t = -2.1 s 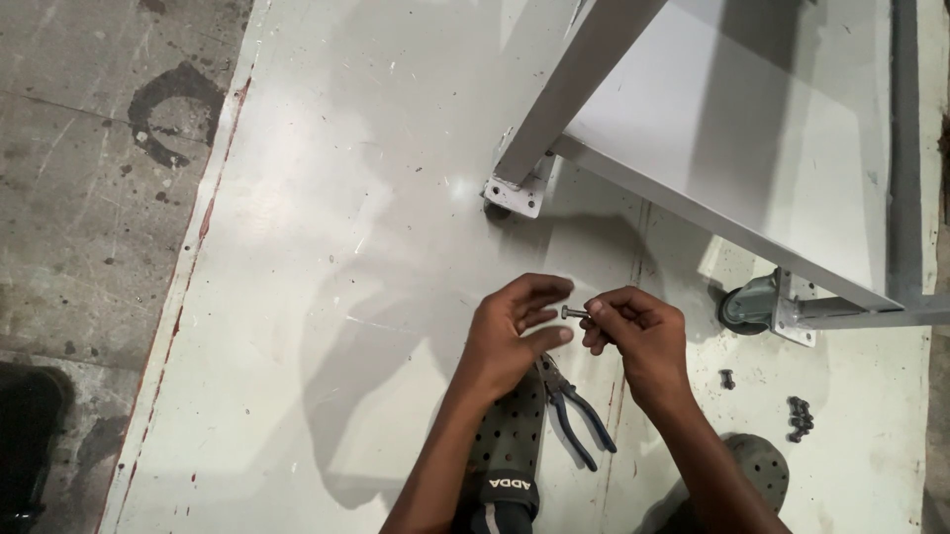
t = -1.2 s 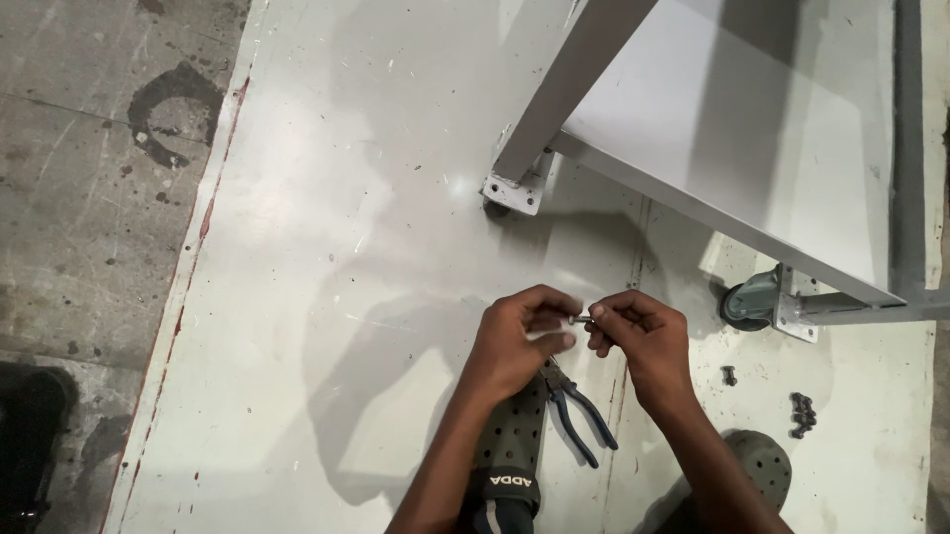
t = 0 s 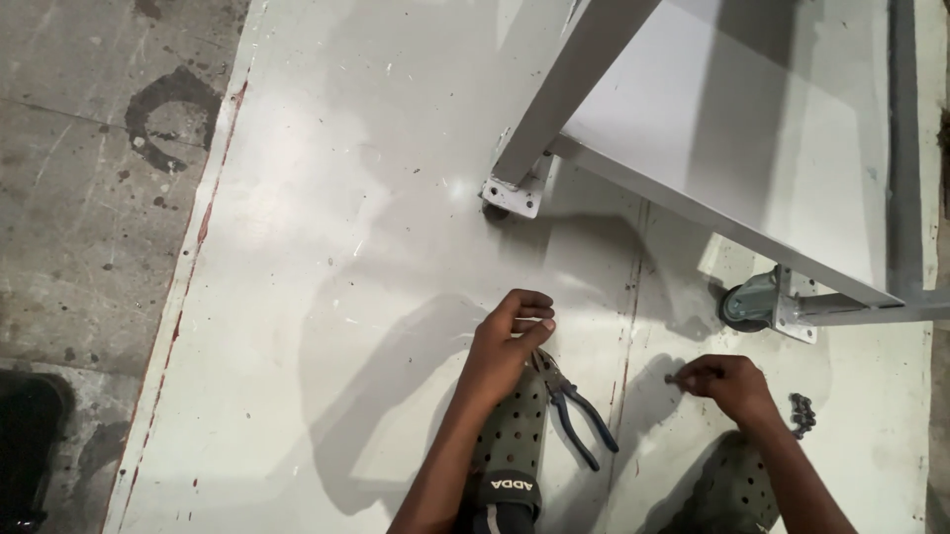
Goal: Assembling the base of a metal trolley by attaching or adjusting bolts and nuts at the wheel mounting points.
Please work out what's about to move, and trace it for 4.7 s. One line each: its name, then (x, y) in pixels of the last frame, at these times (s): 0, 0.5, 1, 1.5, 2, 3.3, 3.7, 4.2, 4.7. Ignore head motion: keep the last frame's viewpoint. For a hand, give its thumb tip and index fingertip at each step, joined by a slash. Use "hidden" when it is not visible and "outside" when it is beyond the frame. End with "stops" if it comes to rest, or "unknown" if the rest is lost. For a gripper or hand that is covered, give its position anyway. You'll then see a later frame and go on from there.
left hand: (551, 325)/(548, 305) (538, 224)/(546, 211) (526, 197)/(556, 172) (541, 208)/(515, 210) (545, 217)/(543, 126) (534, 216)/(533, 135) stops
right hand: (691, 375)/(684, 368) (569, 218)/(579, 203) (533, 167)/(539, 158) (551, 172)/(552, 166) (541, 171)/(546, 160) (563, 178)/(571, 159) (565, 171)/(566, 162) (562, 167)/(563, 167) (576, 165)/(581, 160)

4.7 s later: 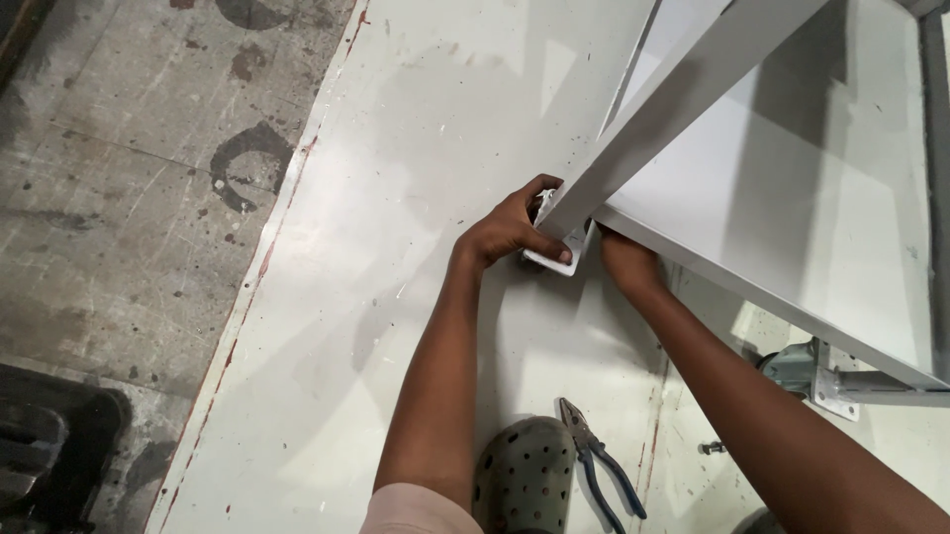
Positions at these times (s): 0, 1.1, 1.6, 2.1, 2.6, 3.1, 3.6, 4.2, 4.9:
left hand: (563, 264)/(566, 190) (564, 261)/(561, 191) (563, 261)/(558, 190) (567, 261)/(560, 192) (566, 263)/(560, 192) (567, 263)/(562, 193) (582, 239)/(548, 190) stops
right hand: (604, 216)/(608, 211) (603, 205)/(597, 209) stops

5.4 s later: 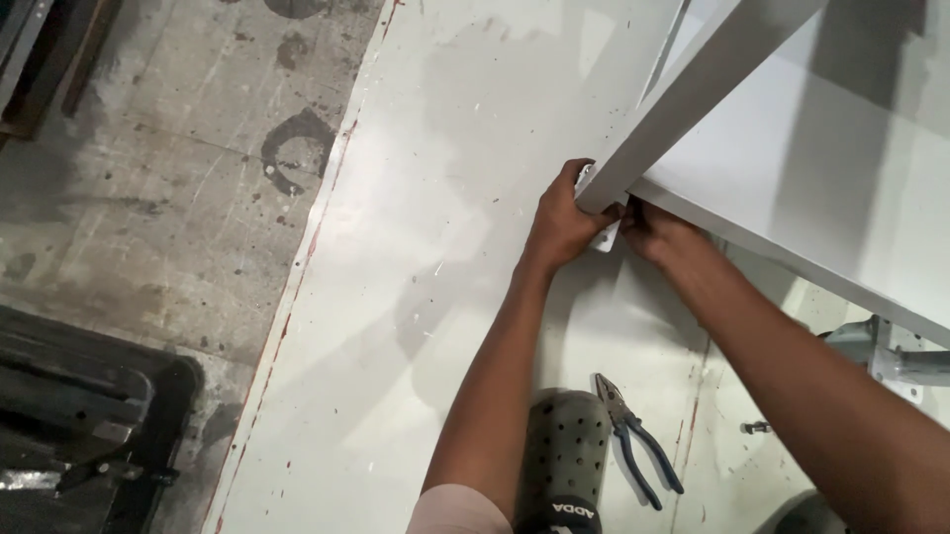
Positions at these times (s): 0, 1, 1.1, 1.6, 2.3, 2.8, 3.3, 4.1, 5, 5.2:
right hand: (637, 180)/(638, 182) (636, 190)/(636, 199) (636, 195)/(635, 202) (636, 197)/(633, 197) (630, 204)/(626, 209) (630, 198)/(618, 209) (630, 188)/(625, 198) (647, 191)/(638, 190) (654, 236)/(648, 238) (663, 241)/(657, 243)

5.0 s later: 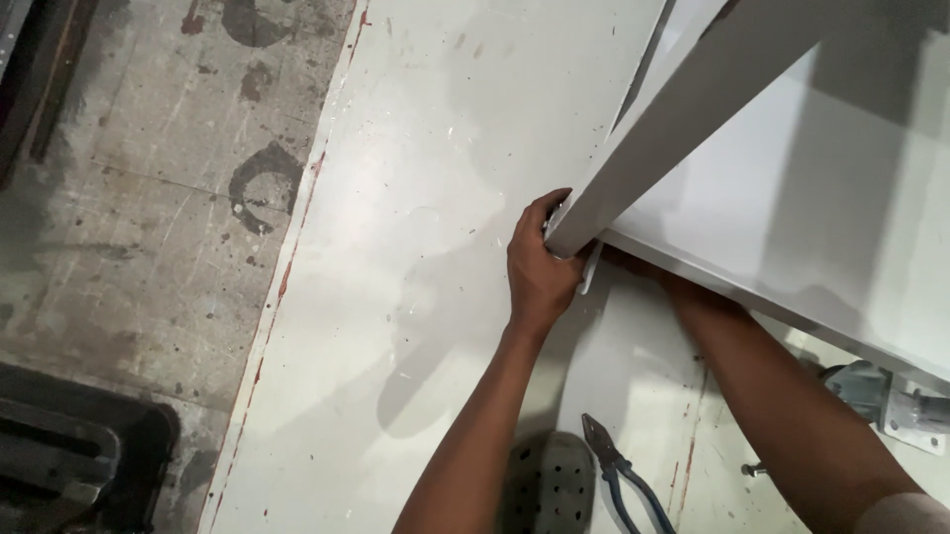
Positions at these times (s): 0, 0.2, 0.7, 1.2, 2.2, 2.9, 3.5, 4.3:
left hand: (596, 236)/(568, 191) (594, 236)/(568, 191) (598, 236)/(572, 192) (601, 237)/(575, 192) (608, 234)/(579, 193) (612, 236)/(577, 195) (611, 232)/(577, 192) (618, 241)/(585, 197)
right hand: (655, 251)/(648, 253) (664, 257)/(657, 260) (668, 250)/(662, 255) (680, 239)/(674, 245) (692, 215)/(686, 224) (640, 194)/(637, 205) (659, 142)/(652, 144) (641, 194)/(633, 185)

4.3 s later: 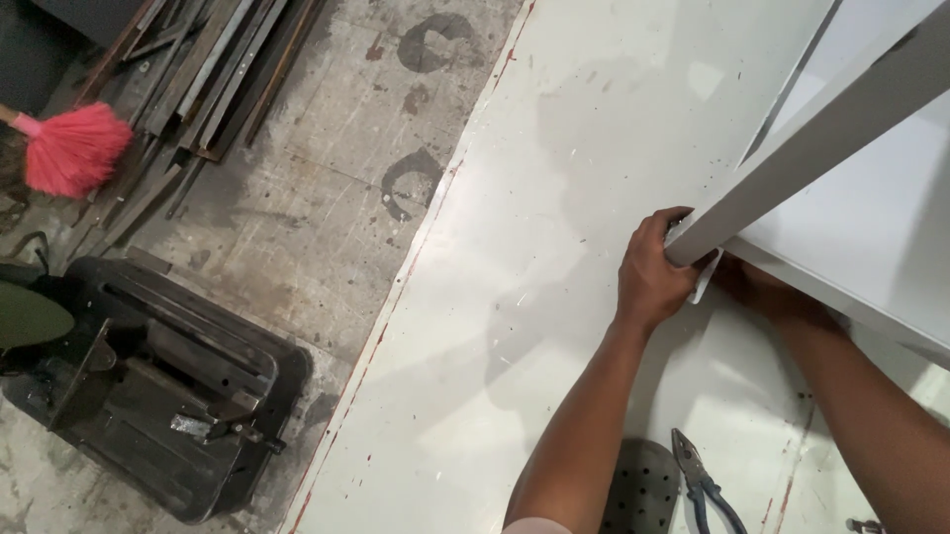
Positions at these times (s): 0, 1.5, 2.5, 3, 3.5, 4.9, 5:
short steel hex bolt: hidden (671, 388) (681, 395) hidden hidden (677, 233) (679, 231)
small steel nut: hidden (697, 385) (692, 393) hidden hidden (701, 231) (700, 230)
left hand: (713, 254)/(685, 212) (666, 393)/(664, 381) (676, 391)/(682, 388) (692, 399)/(693, 388) (647, 233)/(659, 236) (644, 203)/(671, 248) (645, 203)/(671, 246)
right hand: (736, 227)/(728, 217) (704, 390)/(688, 381) (726, 415)/(700, 379) (718, 392)/(700, 378) (729, 303)/(739, 282) (719, 217)/(721, 201) (722, 219)/(723, 204)

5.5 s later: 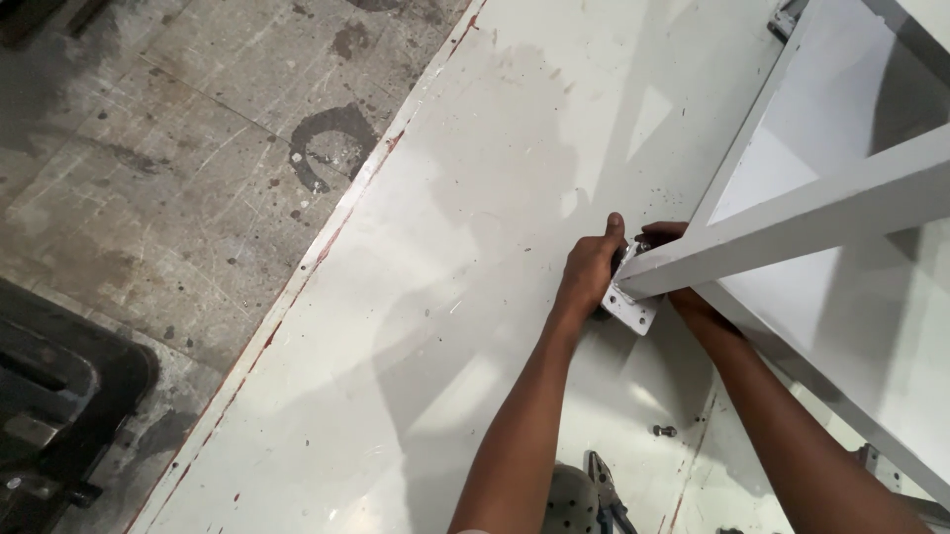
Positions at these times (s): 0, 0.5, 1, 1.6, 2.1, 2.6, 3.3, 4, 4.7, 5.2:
left hand: (616, 214)/(626, 261) (617, 213)/(627, 260) (618, 216)/(628, 260) (620, 216)/(629, 259) (607, 218)/(620, 264) (626, 243)/(647, 249) (597, 265)/(605, 278) (605, 254)/(601, 268) (614, 251)/(628, 260) (624, 263)/(625, 255)
right hand: (661, 247)/(657, 230) (655, 251)/(649, 233) (665, 239)/(652, 231) (660, 247)/(650, 230) (651, 245)/(634, 241) (630, 286)/(633, 269) (585, 287)/(586, 274) (602, 273)/(604, 263) (651, 276)/(645, 268) (646, 262)/(643, 254)

